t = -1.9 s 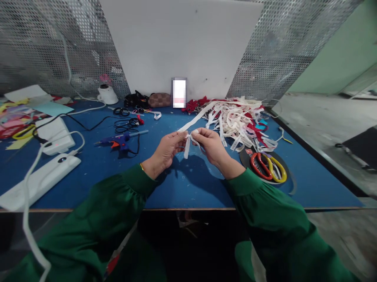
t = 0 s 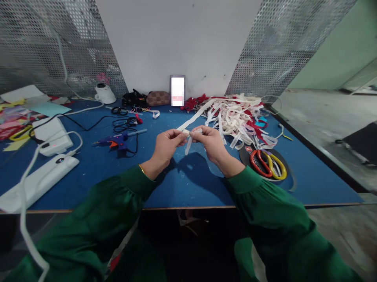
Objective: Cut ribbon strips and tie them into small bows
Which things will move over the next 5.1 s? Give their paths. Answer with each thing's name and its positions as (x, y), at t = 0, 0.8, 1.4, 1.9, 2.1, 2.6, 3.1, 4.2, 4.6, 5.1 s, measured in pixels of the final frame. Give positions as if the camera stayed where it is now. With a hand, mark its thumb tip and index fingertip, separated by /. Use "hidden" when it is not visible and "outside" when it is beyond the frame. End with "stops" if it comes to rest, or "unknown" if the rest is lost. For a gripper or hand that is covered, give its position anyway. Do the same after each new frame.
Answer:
small white ribbon bow: (189, 136) (188, 137) (187, 134) (189, 134) (188, 134) (185, 137) (183, 133) (182, 138) (184, 140) (189, 149)
left hand: (191, 133)/(186, 137) (189, 133)/(187, 135) (187, 132)/(183, 134) (186, 132)/(182, 134) (187, 130)/(185, 134) (189, 137)/(184, 141) (184, 127)/(184, 138) (187, 135)/(180, 140) (187, 136)/(182, 140) (187, 132)/(185, 141)
right hand: (189, 133)/(192, 135) (187, 134)/(191, 138) (189, 131)/(190, 136) (182, 140)/(186, 144) (184, 140)/(185, 145) (188, 148)/(186, 148) (188, 143)/(189, 145) (179, 145)/(184, 153) (181, 139)/(185, 149) (189, 145)/(191, 146)

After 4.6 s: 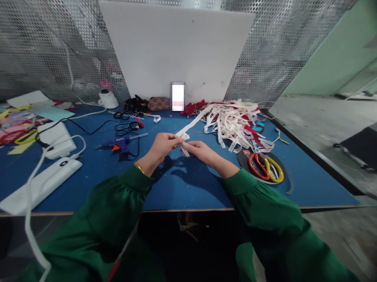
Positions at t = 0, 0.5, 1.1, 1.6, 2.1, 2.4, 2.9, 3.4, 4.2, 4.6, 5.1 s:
small white ribbon bow: (184, 143) (189, 153) hidden hidden hidden hidden hidden hidden hidden hidden hidden
white ribbon strip: hidden hidden hidden hidden hidden (207, 128) (191, 137) (188, 129) (178, 118) (198, 134) (187, 142)
left hand: (187, 140)/(182, 144) (187, 136)/(185, 145) (185, 139)/(185, 144) (189, 147)/(189, 148) (189, 146)/(189, 149) (190, 145)/(190, 148) (185, 138)/(186, 140) (172, 121)/(172, 126) (129, 105)/(130, 105) (178, 129)/(180, 125) (190, 142)/(192, 141)
right hand: (181, 143)/(185, 152) (188, 148)/(191, 150) (196, 133)/(194, 133) (202, 136)/(203, 134) (209, 136)/(216, 135) (207, 131)/(208, 131) (184, 148)/(181, 147) (197, 134)/(196, 140) (223, 125)/(224, 123) (214, 123)/(213, 115) (191, 137)/(187, 136)

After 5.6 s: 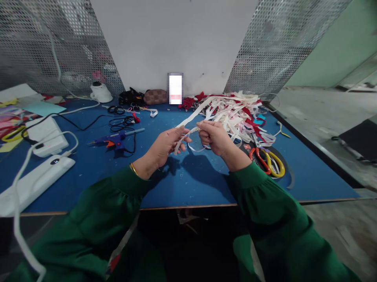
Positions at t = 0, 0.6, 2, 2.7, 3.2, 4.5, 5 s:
white ribbon strip: (190, 133) (193, 136) (187, 128) (183, 128) (182, 130) (177, 130) (179, 132)
left hand: (188, 130)/(190, 134) (195, 141)/(196, 144) (187, 131)/(187, 120) (186, 128)/(182, 114) (182, 126)/(180, 115) (174, 122)/(168, 104) (180, 125)/(173, 109)
right hand: (196, 123)/(203, 130) (197, 122)/(202, 130) (190, 128)/(193, 132) (180, 138)/(184, 139) (180, 140)/(187, 144) (183, 137)/(184, 129) (180, 138)/(184, 137)

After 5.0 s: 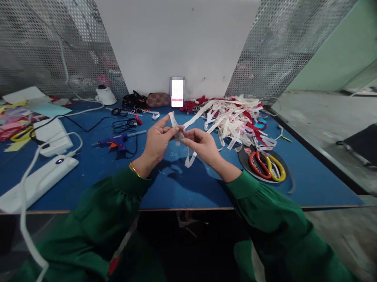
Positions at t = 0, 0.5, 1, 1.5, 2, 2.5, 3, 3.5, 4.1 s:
white ribbon strip: (180, 135) (184, 136) (184, 141) (184, 139) (180, 136) (180, 136) (187, 137) (192, 136) (192, 139)
left hand: (181, 127)/(175, 112) (180, 127)/(175, 115) (173, 126)/(171, 119) (178, 128)/(175, 118) (180, 128)/(177, 116) (181, 128)/(177, 112) (185, 139)/(188, 123) (184, 142)/(193, 130) (187, 143)/(194, 130)
right hand: (181, 141)/(184, 139) (190, 133)/(189, 138) (204, 122)/(203, 127) (236, 120)/(239, 114) (182, 140)/(185, 148) (181, 141)/(181, 148) (185, 135)/(183, 142) (195, 129)/(190, 131) (194, 130)/(189, 132)

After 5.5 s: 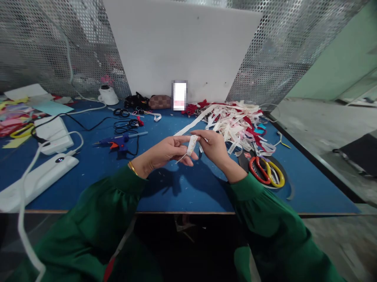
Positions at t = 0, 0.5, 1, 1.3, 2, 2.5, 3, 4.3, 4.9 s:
white ribbon strip: (192, 145) (191, 140) (180, 130) (182, 132) (191, 143) (194, 145) (185, 148) (190, 140) (189, 135)
left hand: (192, 152)/(200, 139) (191, 145)/(197, 132) (182, 133)/(179, 112) (185, 136)/(183, 115) (186, 146)/(191, 128) (189, 148)/(193, 131) (193, 151)/(198, 134) (195, 146)/(197, 129) (193, 144)/(194, 128)
right hand: (198, 136)/(189, 134) (195, 136)/(190, 136) (184, 142)/(186, 147) (185, 144)/(185, 147) (191, 140)/(189, 135) (191, 139)/(189, 140) (192, 144)/(193, 140) (190, 142)/(189, 140) (196, 133)/(193, 131)

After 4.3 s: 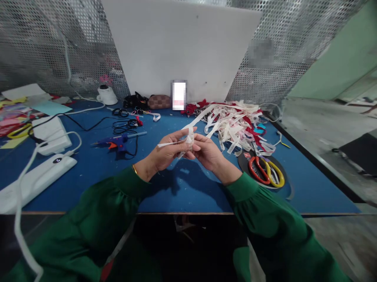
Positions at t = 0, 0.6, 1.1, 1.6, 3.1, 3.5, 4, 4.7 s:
white ribbon strip: (189, 140) (189, 134) (183, 129) (189, 113) (194, 122) (192, 121) (190, 125) (186, 132)
left hand: (195, 146)/(196, 129) (193, 143)/(194, 127) (189, 136)/(188, 120) (194, 116)/(190, 101) (196, 131)/(195, 115) (195, 129)/(193, 114) (196, 131)/(195, 118) (188, 135)/(195, 117)
right hand: (190, 142)/(189, 140) (195, 132)/(193, 131) (190, 133)/(187, 137) (197, 103)/(198, 110) (201, 115)/(203, 123) (199, 116)/(200, 122) (191, 124)/(188, 129) (188, 131)/(188, 131)

